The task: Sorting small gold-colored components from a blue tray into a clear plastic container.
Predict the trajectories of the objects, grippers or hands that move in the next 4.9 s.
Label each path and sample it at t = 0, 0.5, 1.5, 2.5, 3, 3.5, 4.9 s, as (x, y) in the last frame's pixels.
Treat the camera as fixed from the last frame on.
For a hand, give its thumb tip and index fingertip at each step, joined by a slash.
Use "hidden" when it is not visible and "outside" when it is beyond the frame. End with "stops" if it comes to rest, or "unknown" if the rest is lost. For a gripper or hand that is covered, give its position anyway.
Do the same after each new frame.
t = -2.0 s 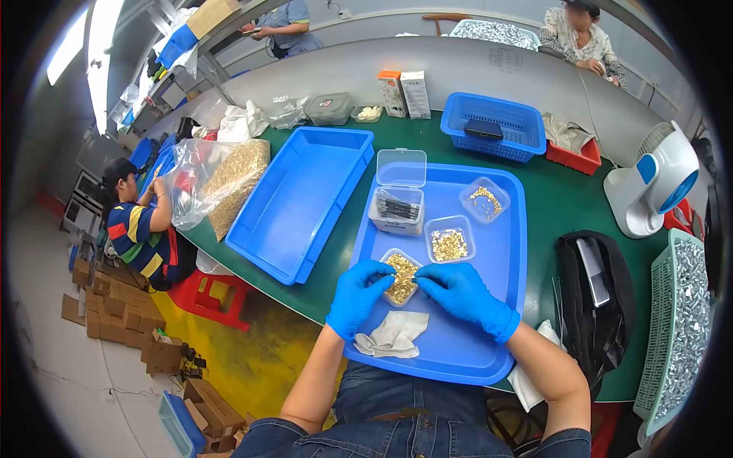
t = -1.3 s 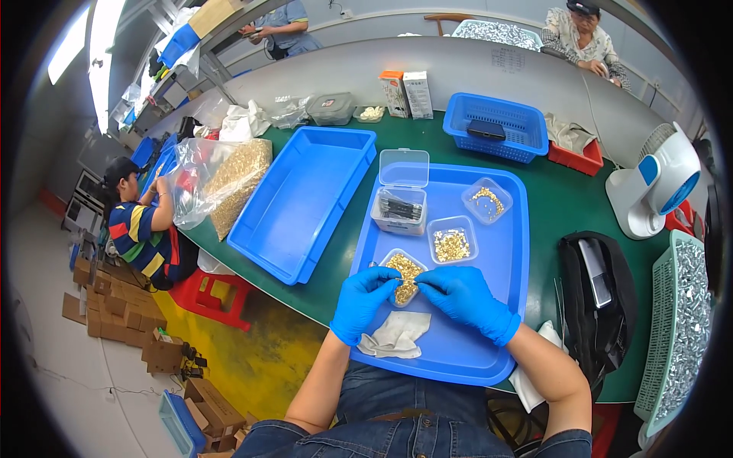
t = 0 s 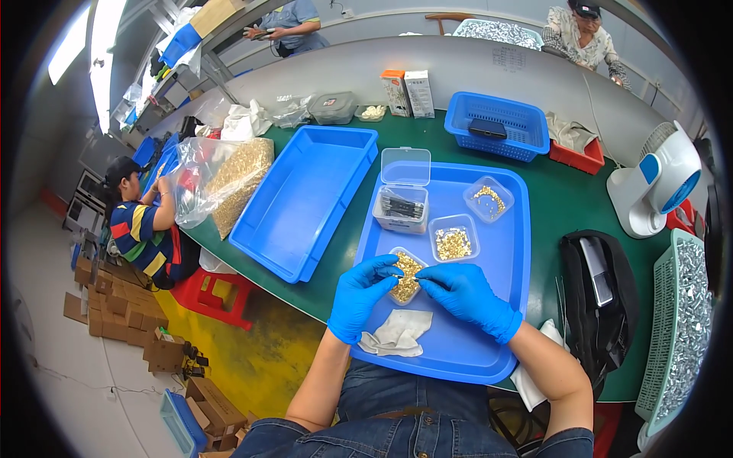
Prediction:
left hand: (394, 282)/(394, 259) (395, 279)/(394, 258) (395, 281)/(397, 267) (394, 275)/(398, 265) (393, 281)/(400, 273) (386, 274)/(393, 268) (402, 283)/(402, 275)

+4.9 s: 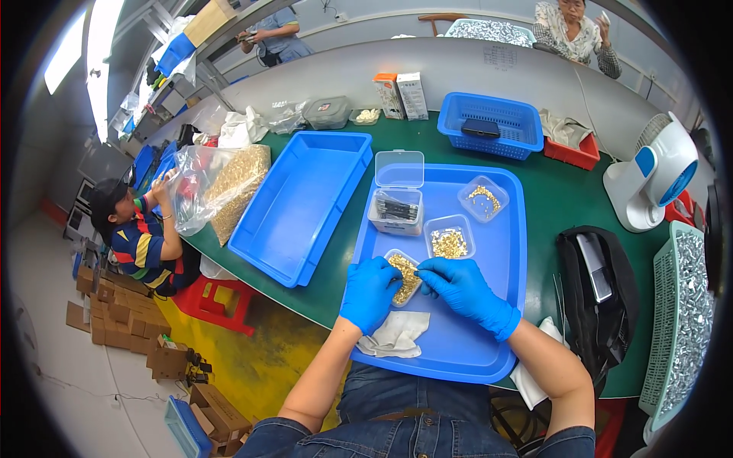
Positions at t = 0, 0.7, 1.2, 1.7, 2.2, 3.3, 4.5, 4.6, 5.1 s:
left hand: (399, 284)/(399, 276) (392, 281)/(396, 273) (399, 286)/(404, 276) (391, 283)/(387, 256) (391, 285)/(384, 253) (387, 280)/(390, 271) (393, 287)/(395, 271) (390, 284)/(391, 264) (388, 281)/(387, 259)

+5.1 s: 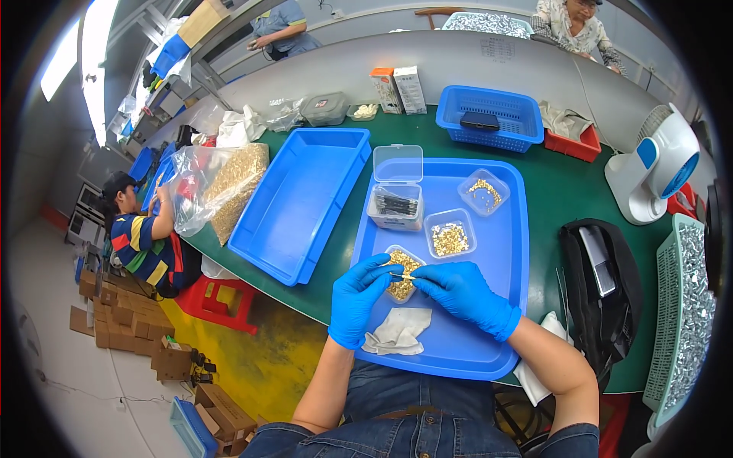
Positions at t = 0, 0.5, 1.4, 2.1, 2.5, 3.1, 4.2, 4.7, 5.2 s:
left hand: (388, 278)/(387, 256) (396, 281)/(396, 257) (390, 276)/(392, 266) (390, 280)/(392, 269) (396, 278)/(398, 266) (388, 275)/(390, 265) (391, 278)/(388, 253) (396, 278)/(396, 253) (389, 278)/(392, 268)

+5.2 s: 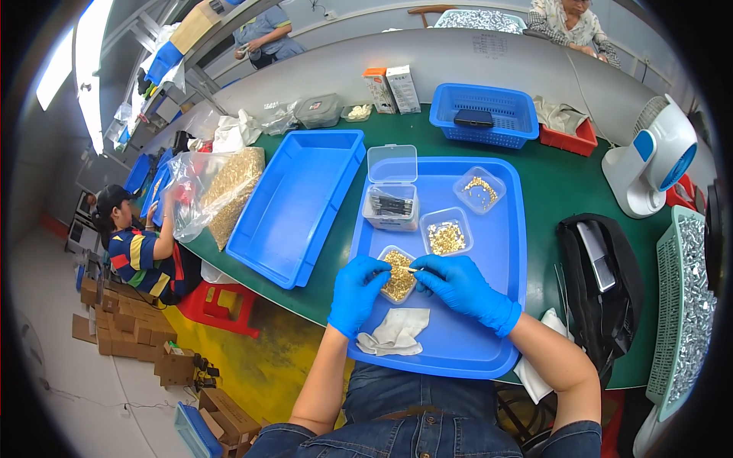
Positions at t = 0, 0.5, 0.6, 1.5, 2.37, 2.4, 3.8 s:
thin pin threaded with small gold components: (408, 269) (404, 276) (404, 276) hidden (403, 275) (403, 275) (397, 281)

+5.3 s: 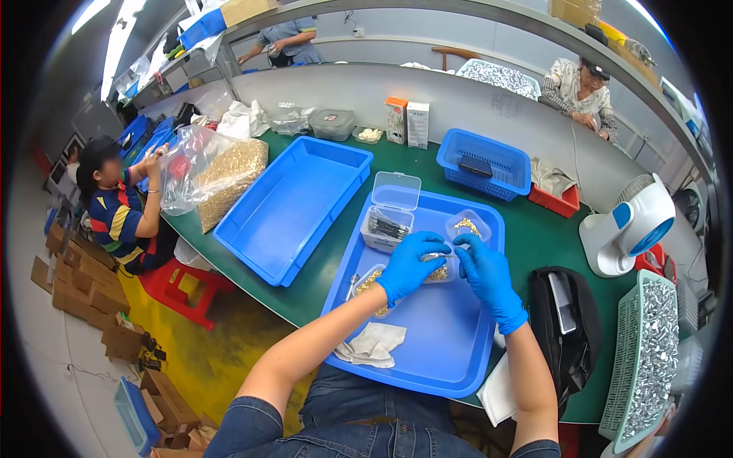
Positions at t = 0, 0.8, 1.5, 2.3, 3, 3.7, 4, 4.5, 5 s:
thin pin threaded with small gold components: (443, 253) (436, 259) (399, 283) (397, 290) stops
left hand: (441, 260)/(446, 247) (404, 272)/(406, 263) (381, 295)/(385, 288) (384, 291)/(385, 283) (384, 296)/(384, 286) (381, 295)/(387, 287) (382, 296)/(388, 289) (377, 292)/(384, 282) (376, 290)/(382, 280)
right hand: (458, 252)/(459, 245) (446, 264)/(440, 254) (409, 295)/(401, 291) (409, 299)/(404, 290) (411, 301)/(404, 291) (408, 304)/(402, 293) (405, 308)/(399, 298) (406, 302)/(403, 293) (407, 303)/(403, 294)

